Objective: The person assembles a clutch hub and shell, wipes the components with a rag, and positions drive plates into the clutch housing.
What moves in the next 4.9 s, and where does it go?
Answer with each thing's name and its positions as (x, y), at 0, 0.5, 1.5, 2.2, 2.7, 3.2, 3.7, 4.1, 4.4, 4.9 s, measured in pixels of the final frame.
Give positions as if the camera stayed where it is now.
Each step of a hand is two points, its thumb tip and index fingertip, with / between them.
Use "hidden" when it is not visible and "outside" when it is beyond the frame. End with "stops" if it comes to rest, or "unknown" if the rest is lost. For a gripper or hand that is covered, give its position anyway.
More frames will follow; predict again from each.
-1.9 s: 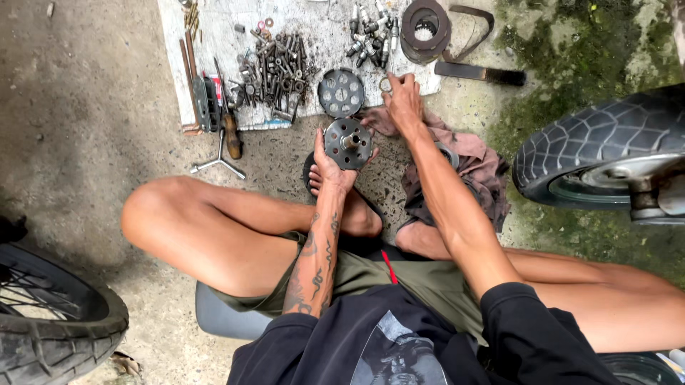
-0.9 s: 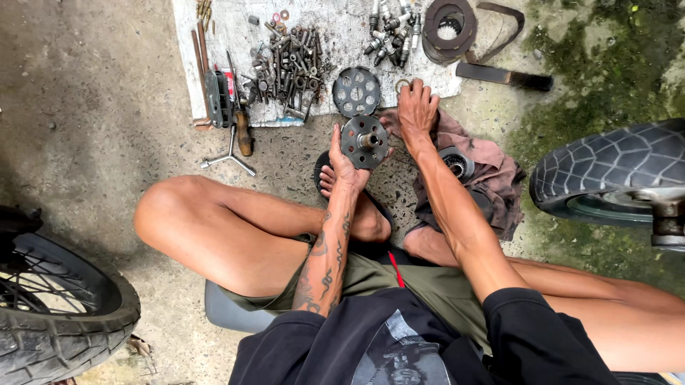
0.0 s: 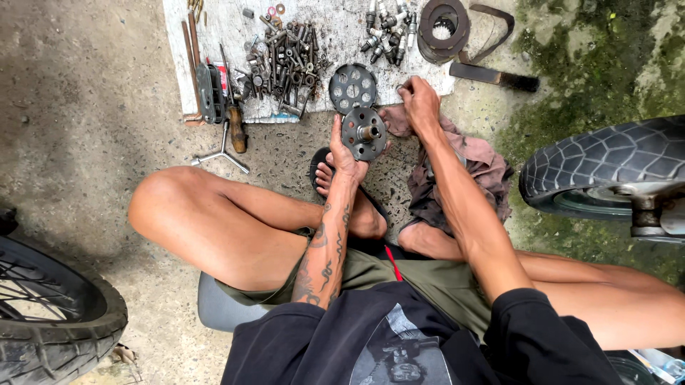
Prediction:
perforated clutch hub with shaft: (363, 134) (375, 140) (385, 148) (390, 151) (391, 153) (393, 152) (400, 156) (396, 158) (396, 157) (392, 153)
small metal washer ring: (404, 89) (400, 108) (392, 162) (398, 159) (397, 160) (399, 155) (403, 161) (399, 162) (398, 158) hidden
left hand: (336, 118)/(364, 110) (350, 119)/(375, 114) (360, 127)/(386, 126) (368, 127)/(394, 128) (369, 129)/(397, 132) (372, 124)/(396, 126) (381, 129)/(401, 129) (373, 129)/(395, 128) stops
right hand: (397, 93)/(403, 93) (417, 145)/(418, 134) (403, 160)/(399, 144) (414, 152)/(414, 141) (415, 156)/(414, 145) (412, 165)/(410, 149) (396, 171)/(408, 152) (393, 172)/(407, 154) (393, 181)/(416, 152) (398, 168)/(404, 165)

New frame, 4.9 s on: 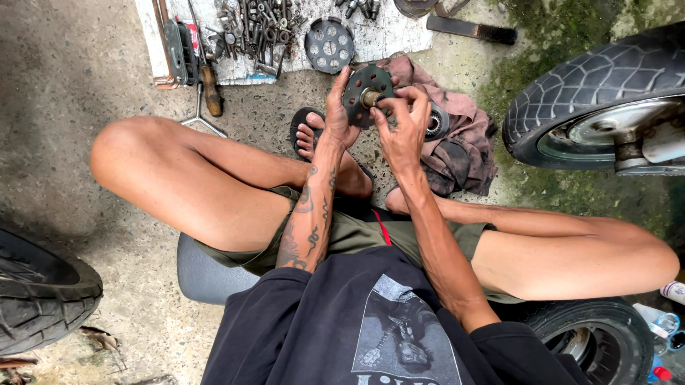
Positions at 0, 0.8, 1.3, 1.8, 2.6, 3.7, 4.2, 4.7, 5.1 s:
perforated clutch hub with shaft: (368, 96) (388, 102) (395, 102) (411, 102) (432, 103) (376, 108) stops
perforated clutch shell with notched rim: (330, 45) (329, 48) (330, 50) (371, 97) (374, 109) stops
left hand: (346, 68)/(370, 68) (324, 60)/(309, 72) (312, 53)/(311, 56) (351, 103)/(351, 90) (349, 96)/(362, 92) (338, 86)/(366, 83) (340, 88)/(373, 82) (344, 89)/(369, 85) (342, 88)/(364, 85)
right hand: (374, 109)/(381, 106) (387, 111)/(399, 94) (402, 112)/(410, 97) (420, 110)/(426, 92) (439, 114)/(434, 100) (377, 118)/(387, 96) (377, 122)/(381, 97) (381, 125)/(387, 103) (381, 124)/(389, 100)

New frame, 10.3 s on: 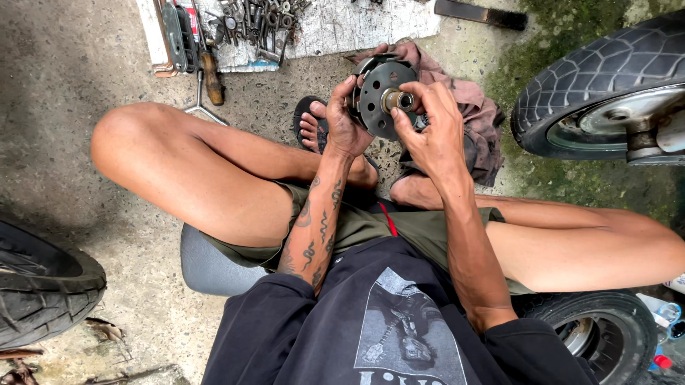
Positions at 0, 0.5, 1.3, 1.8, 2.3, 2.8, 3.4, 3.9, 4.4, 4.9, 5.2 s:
perforated clutch hub with shaft: (390, 99) (388, 96) (385, 99) (388, 100) (386, 99) (390, 100) (390, 101) (382, 99) (381, 99) (378, 93) (372, 89)
left hand: (352, 76)/(367, 74) (348, 68)/(373, 65) (352, 76)/(380, 73) (356, 70)/(392, 70) (354, 71)/(386, 55) (358, 73)/(390, 62) (360, 77)/(386, 71) (347, 75)/(379, 72) (348, 74)/(380, 72) (325, 69)/(375, 65) (323, 61)/(366, 53)
right hand: (395, 110)/(401, 86) (394, 108)/(400, 83) (388, 111)/(396, 90) (388, 109)/(397, 92) (386, 108)/(396, 92) (391, 109)/(400, 94) (387, 110)/(397, 93) (380, 112)/(388, 94) (381, 114)/(389, 85) (441, 85)/(433, 74) (457, 103)/(457, 99)

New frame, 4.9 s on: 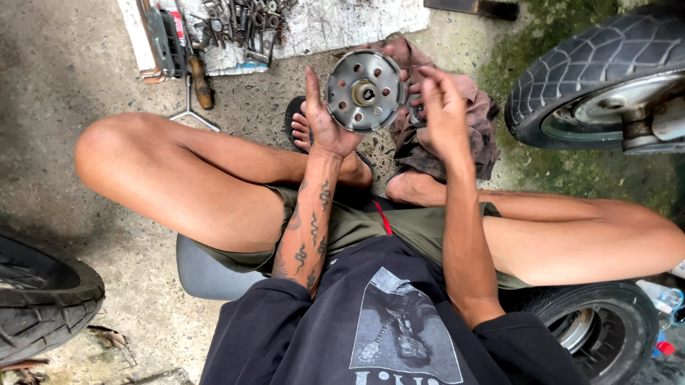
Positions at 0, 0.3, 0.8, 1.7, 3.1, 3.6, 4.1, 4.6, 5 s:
dark drive plate with center gear: (418, 111) (418, 111) (439, 103) (462, 88) (355, 109) (366, 110) (375, 107) (366, 115) (417, 113)
left hand: (309, 70)/(361, 63) (307, 62)/(351, 52) (323, 66)/(357, 59) (332, 67)/(355, 60) (335, 70)/(363, 63) (337, 76)/(363, 68) (337, 74)/(365, 68) stops
right hand: (429, 81)/(420, 70) (448, 97)/(448, 93) (422, 110)/(441, 96) (452, 88)/(438, 88) (366, 110)/(385, 74) (368, 115)/(381, 79) (371, 114)/(383, 79) (404, 102)/(420, 72) (448, 89)/(438, 83)

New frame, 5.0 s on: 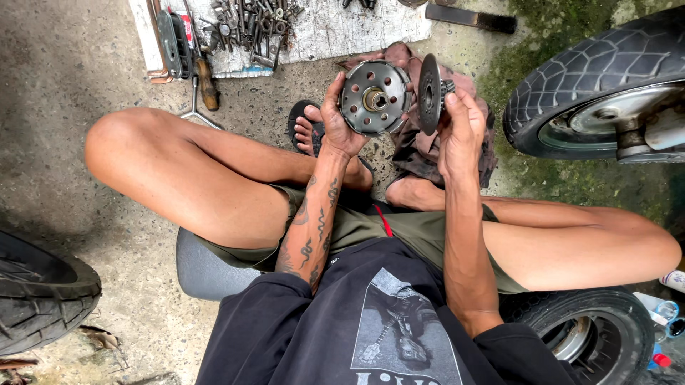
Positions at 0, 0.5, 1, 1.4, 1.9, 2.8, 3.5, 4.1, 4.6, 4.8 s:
dark drive plate with center gear: (431, 94) (421, 97) (377, 96) (378, 99) (377, 100) (382, 101) (381, 102) (377, 103) (372, 100) (367, 97)
left hand: (343, 74)/(369, 70) (342, 74)/(371, 69) (341, 72)/(364, 69) (348, 76)/(366, 76) (340, 75)/(377, 78) (345, 76)/(374, 76) (349, 75)/(378, 75) (345, 76)/(374, 72) (334, 79)/(359, 75) (330, 78)/(355, 72)
right hand: (450, 94)/(440, 89) (441, 99)/(431, 91) (376, 112)/(392, 78) (379, 117)/(384, 85) (367, 114)/(395, 99) (381, 117)/(390, 85) (377, 108)/(399, 113) (405, 107)/(409, 94) (425, 105)/(427, 94) (420, 138)/(434, 128)

